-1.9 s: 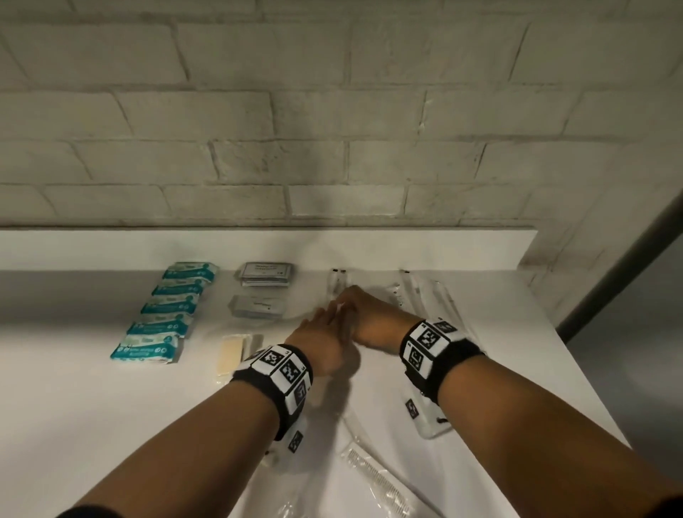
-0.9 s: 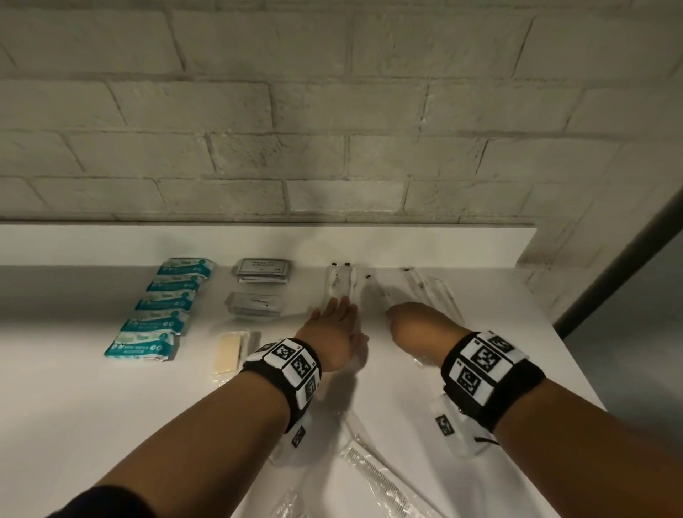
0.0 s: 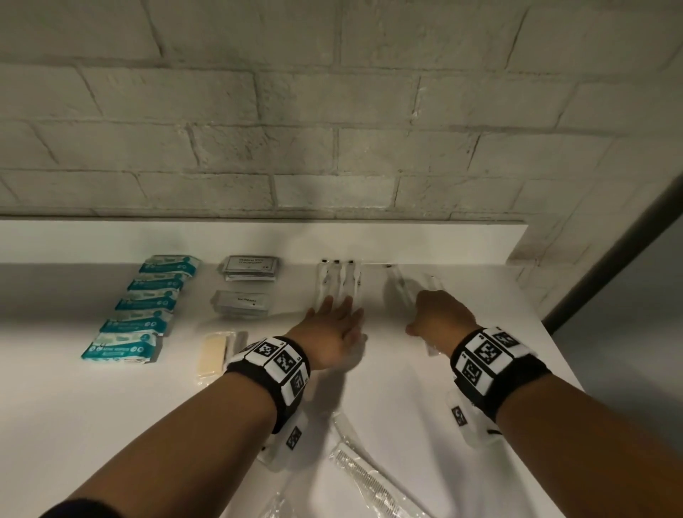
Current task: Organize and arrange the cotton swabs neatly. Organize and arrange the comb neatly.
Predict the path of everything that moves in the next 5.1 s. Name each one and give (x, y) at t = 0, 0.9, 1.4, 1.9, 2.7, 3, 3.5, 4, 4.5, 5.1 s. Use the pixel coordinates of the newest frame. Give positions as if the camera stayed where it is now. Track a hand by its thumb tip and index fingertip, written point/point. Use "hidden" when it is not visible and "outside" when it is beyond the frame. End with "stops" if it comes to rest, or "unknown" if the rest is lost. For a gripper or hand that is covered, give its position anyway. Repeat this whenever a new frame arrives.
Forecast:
wrapped swab with black tip: (410, 304) (365, 299) stops
wrapped white swab: (431, 286) (456, 309) (420, 312) (413, 300) (378, 301) stops
wrapped white swab: (441, 287) (441, 287) (435, 320) (427, 312) (407, 310) (402, 311) (392, 305) (394, 305) (388, 297) (388, 297)
white comb in clear wrapper: (274, 508) (274, 508) (274, 508) (274, 508) (274, 508) (274, 508) (274, 508) (274, 508) (274, 508) (328, 514)
white comb in clear wrapper: (352, 440) (352, 440) (352, 440) (352, 440) (352, 440) (352, 440) (352, 440) (352, 440) (357, 457) (363, 488)
white comb in clear wrapper: (377, 483) (377, 483) (377, 483) (377, 483) (377, 483) (377, 483) (377, 483) (377, 483) (377, 483) outside
left hand: (364, 333)/(361, 309) (375, 336)/(375, 309) (379, 339)/(376, 310) (375, 337)/(375, 309) (379, 339)/(376, 310) (358, 319)/(342, 286) (357, 321)/(336, 292) (354, 318)/(333, 286) (332, 459)/(318, 444) outside
right hand: (410, 326)/(421, 312) (454, 346)/(473, 321) (417, 303)/(433, 309) (438, 284)/(408, 280) (400, 313)/(412, 310) (398, 314)/(405, 302) (395, 302)/(381, 280) (407, 306)/(401, 271) (381, 490)/(402, 461) outside

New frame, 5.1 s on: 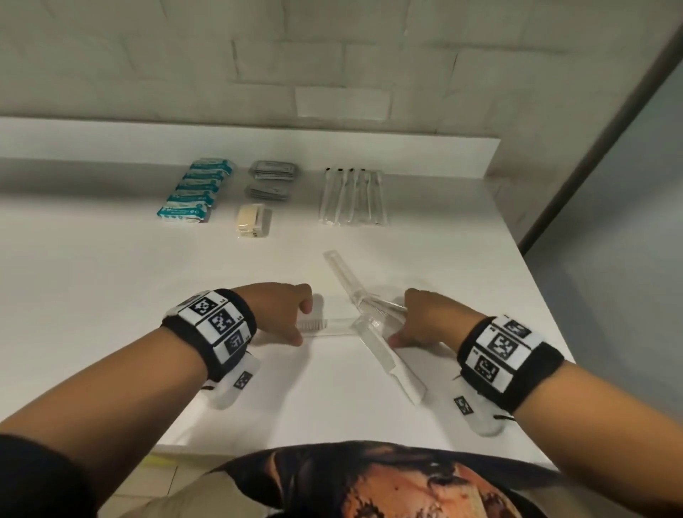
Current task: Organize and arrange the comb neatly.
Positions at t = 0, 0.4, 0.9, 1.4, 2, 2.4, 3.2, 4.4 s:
white comb in clear wrapper: (326, 326) (326, 321) (353, 277) (362, 277) (377, 246) (409, 260) (417, 210) hidden
white comb in clear wrapper: (346, 278) (346, 278) (359, 297) (371, 282) (393, 245) (435, 239) (431, 212) (421, 209)
white comb in clear wrapper: (386, 309) (413, 300) (391, 336) (374, 333) (453, 285) (454, 240) (472, 206) (439, 213)
white comb in clear wrapper: (393, 363) (393, 363) (395, 358) (380, 344) (444, 301) stops
white comb in clear wrapper: hidden (391, 308) (384, 341) (377, 339) (453, 298) stops
left hand: (302, 341)/(306, 313) (299, 336)/(308, 307) (330, 288)/(324, 284) (343, 299)/(343, 275) (366, 262)/(368, 236) (447, 240)/(436, 224) (420, 197)/(431, 199) (417, 223)/(405, 215)
right hand: (387, 339)/(405, 319) (439, 323)/(428, 313) (382, 372)/(405, 341) (392, 361)/(391, 336) (447, 254)/(453, 240) (456, 221)/(462, 201) (462, 223)/(474, 210) (427, 228)/(433, 220)

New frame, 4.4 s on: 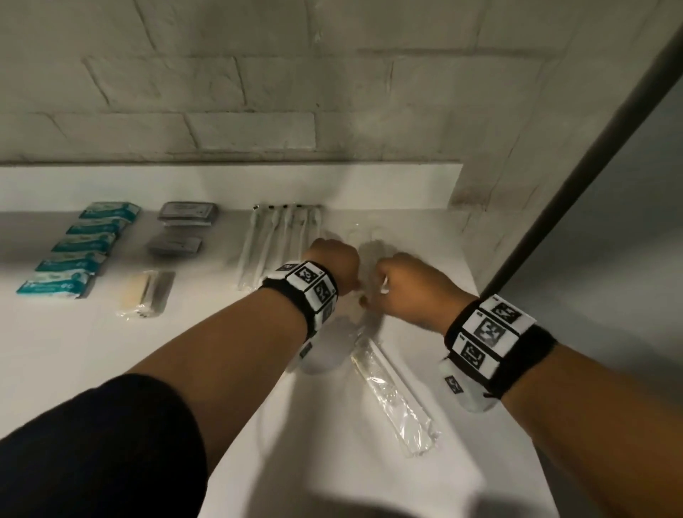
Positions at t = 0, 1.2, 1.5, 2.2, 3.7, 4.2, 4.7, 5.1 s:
white comb in clear wrapper: hidden (357, 237) (375, 235) stops
white comb in clear wrapper: (361, 267) (380, 252) (399, 235) stops
white comb in clear wrapper: (379, 278) (419, 270) (415, 262) (442, 237) stops
white comb in clear wrapper: (393, 397) (393, 397) (393, 397) (399, 394) (437, 262) (442, 253) stops
white comb in clear wrapper: (401, 393) (401, 393) (401, 393) (401, 393) (401, 393) (412, 381) (458, 276) (452, 253)
left hand: (360, 280)/(348, 267) (384, 278)/(375, 259) (388, 279)/(384, 267) (390, 281)/(382, 266) (415, 287)/(407, 258) (414, 286)/(410, 257) (414, 288)/(404, 270) (424, 283)/(421, 252)
right hand: (360, 304)/(373, 287) (418, 282)/(412, 256) (415, 270)/(410, 246) (366, 387)/(380, 337) (432, 273)/(433, 248) (388, 358)/(403, 327) (454, 266)/(455, 257) (459, 274)/(454, 258)

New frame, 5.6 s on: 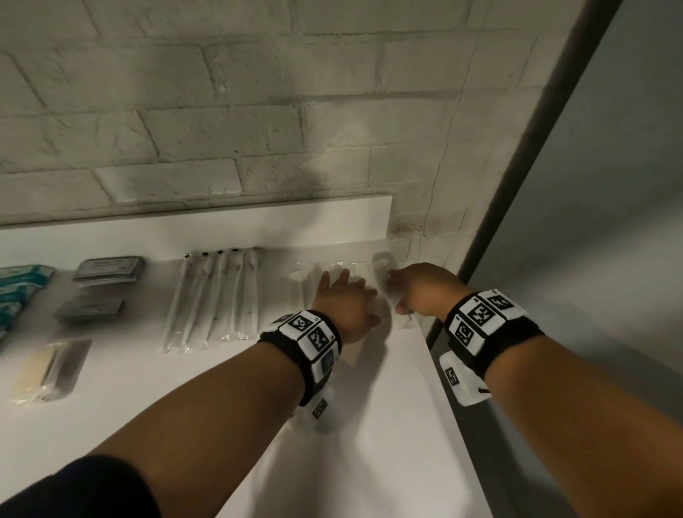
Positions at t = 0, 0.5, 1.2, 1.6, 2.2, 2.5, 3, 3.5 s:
white comb in clear wrapper: (326, 273) (326, 273) (326, 273) (326, 273) (313, 289) stops
white comb in clear wrapper: (350, 276) (350, 276) (350, 276) (336, 287) (339, 279) stops
white comb in clear wrapper: (393, 292) (392, 292) (380, 278) (380, 278) (380, 278) (380, 278) (380, 278) (384, 286)
left hand: (381, 318)/(376, 288) (379, 327)/(379, 310) (360, 326)/(353, 301) (325, 319)/(324, 299) (289, 321)/(295, 291) (290, 320)/(295, 290) (330, 329)/(329, 298) (379, 336)/(381, 300)
right hand: (402, 308)/(393, 285) (399, 305)/(389, 288) (378, 314)/(367, 288) (356, 316)/(346, 300) (336, 322)/(322, 302) (331, 324)/(318, 303) (355, 313)/(350, 297) (403, 309)/(397, 304)

